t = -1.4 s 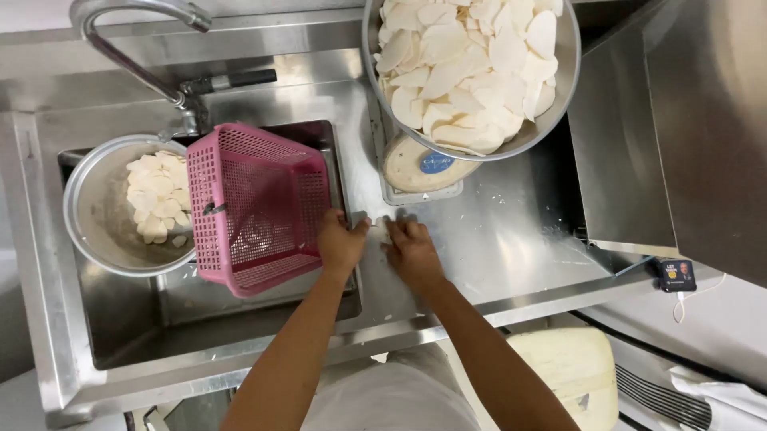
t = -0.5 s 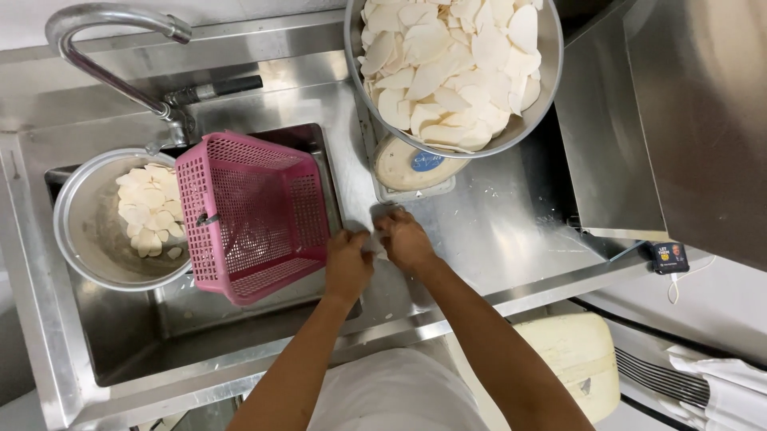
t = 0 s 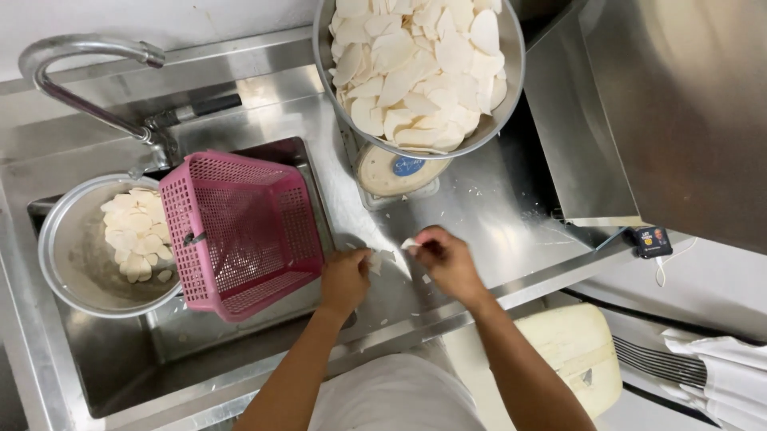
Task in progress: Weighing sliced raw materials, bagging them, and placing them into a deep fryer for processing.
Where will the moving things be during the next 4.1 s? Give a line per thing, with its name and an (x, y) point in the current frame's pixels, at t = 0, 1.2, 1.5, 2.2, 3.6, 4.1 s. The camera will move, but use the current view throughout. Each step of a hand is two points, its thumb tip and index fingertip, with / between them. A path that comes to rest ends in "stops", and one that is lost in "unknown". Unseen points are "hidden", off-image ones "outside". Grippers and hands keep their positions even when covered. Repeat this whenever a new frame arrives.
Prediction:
pink perforated plastic basket: (242, 235) (242, 235) (246, 228) (234, 234) (400, 344) (487, 387)
left hand: (365, 266)/(369, 256) (186, 306)/(170, 295) (225, 287)/(174, 279) (213, 334)/(137, 320) outside outside
right hand: (412, 253)/(413, 242) (467, 55)/(475, 28) (401, 121)/(381, 79) (527, 115)/(511, 97) (565, 425)/(550, 415) (594, 414)/(589, 424)

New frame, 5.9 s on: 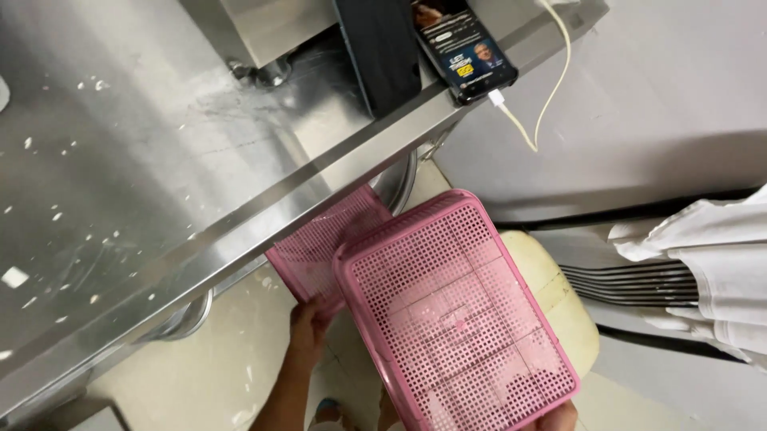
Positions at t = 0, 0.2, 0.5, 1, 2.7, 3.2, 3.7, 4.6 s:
pink perforated plastic basket: hidden hidden (336, 396) (282, 410) hidden hidden hidden hidden
pink slotted plastic basket: (324, 249) (279, 293) hidden hidden hidden hidden hidden hidden
small bunch of white slice scraps: outside outside outside outside outside outside (8, 271) outside
left hand: (320, 298)/(325, 297) (275, 356)/(302, 332) outside/(283, 422) outside unknown

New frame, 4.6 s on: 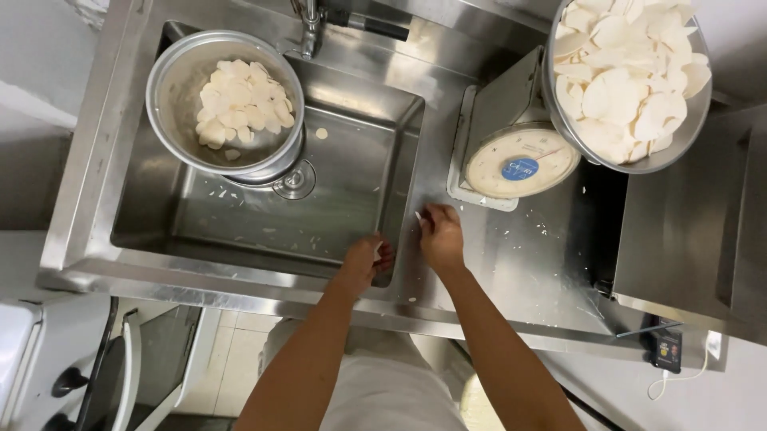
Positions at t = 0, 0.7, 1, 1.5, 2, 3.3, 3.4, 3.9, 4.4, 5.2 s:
metal bowl heaped with white slices: (628, 78) (628, 78) (628, 78) (628, 78) (628, 78) (523, 261) (493, 275) (463, 263) stops
small bunch of white slice scraps: (379, 251) (379, 263) (379, 268) (311, 171) hidden hidden hidden hidden hidden hidden
left hand: (383, 231)/(388, 239) (398, 258)/(394, 266) (390, 257)/(388, 268) (320, 155)/(321, 155) (244, 224)/(239, 202) (407, 315)/(399, 284) (437, 316)/(422, 282) (419, 272)/(413, 250) (449, 277)/(453, 250) (423, 262)/(429, 252)
right hand: (420, 222)/(422, 211) (384, 283)/(385, 269) (410, 308)/(412, 300) (410, 296)/(410, 288) (505, 245)/(504, 241) (570, 313)/(568, 287) (533, 315)/(530, 281) (511, 290)/(519, 279) (464, 278)/(462, 261) (490, 276)/(487, 265)

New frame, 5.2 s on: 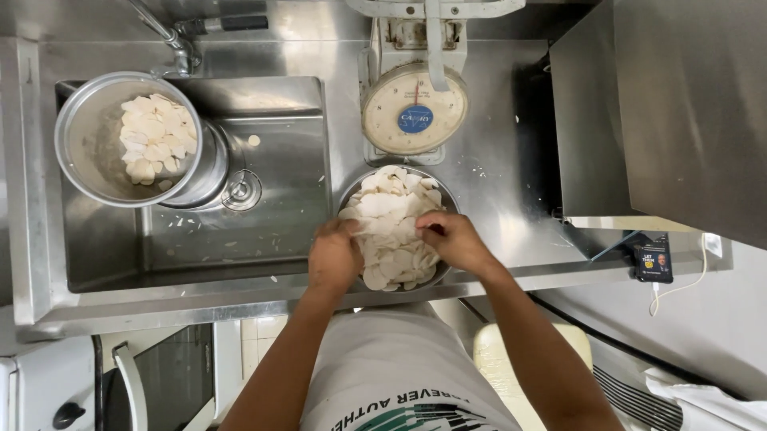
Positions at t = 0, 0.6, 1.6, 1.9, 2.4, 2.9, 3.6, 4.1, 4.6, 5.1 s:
left hand: (351, 238)/(356, 227) (384, 239)/(385, 229) (367, 232)/(365, 227) (369, 234)/(360, 212) (373, 228)/(370, 214) (384, 246)/(377, 223) (375, 236)/(377, 226) (379, 238)/(379, 224) (388, 247)/(388, 228) (382, 235)/(381, 233)
right hand: (419, 235)/(414, 225) (421, 237)/(419, 225) (424, 216)/(422, 208) (384, 218)/(387, 207) (424, 227)/(422, 222) (406, 247)/(405, 226) (423, 229)/(418, 222) (425, 234)/(417, 224) (420, 231)/(405, 220) (430, 223)/(429, 215)

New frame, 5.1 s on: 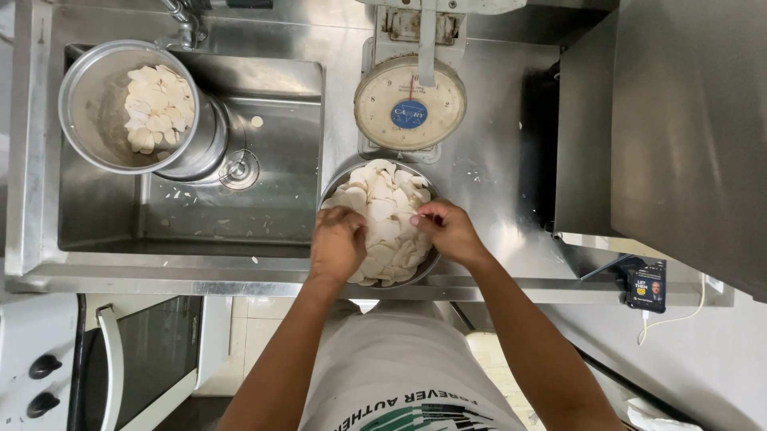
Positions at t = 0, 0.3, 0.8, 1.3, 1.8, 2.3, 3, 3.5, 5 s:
left hand: (364, 228)/(364, 226) (371, 244)/(373, 222) (358, 216)/(362, 209) (359, 229)/(362, 218) (361, 235)/(364, 220) (355, 220)/(357, 220) (363, 257)/(364, 226) (354, 229)/(363, 216) (369, 239)/(371, 233)
right hand: (414, 221)/(414, 213) (429, 220)/(422, 215) (402, 220)/(394, 215) (391, 230)/(389, 221) (397, 234)/(391, 228) (404, 221)/(403, 220) (377, 246)/(384, 233) (398, 229)/(396, 215) (388, 237)/(388, 231)

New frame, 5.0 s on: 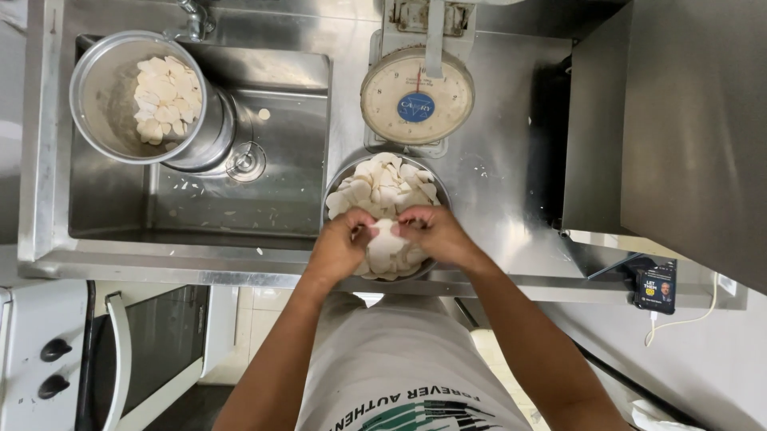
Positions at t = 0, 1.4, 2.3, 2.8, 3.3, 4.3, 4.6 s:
left hand: (373, 232)/(376, 225) (358, 231)/(357, 218) (354, 223)/(351, 212) (356, 228)/(354, 220) (371, 240)/(370, 234) (281, 301)/(283, 292) (208, 354)/(210, 345)
right hand: (393, 230)/(393, 224) (429, 199)/(429, 208) (418, 205)/(420, 204) (442, 202)/(440, 214) (408, 224)/(409, 218) (424, 190)/(426, 186) (366, 225)/(356, 226)

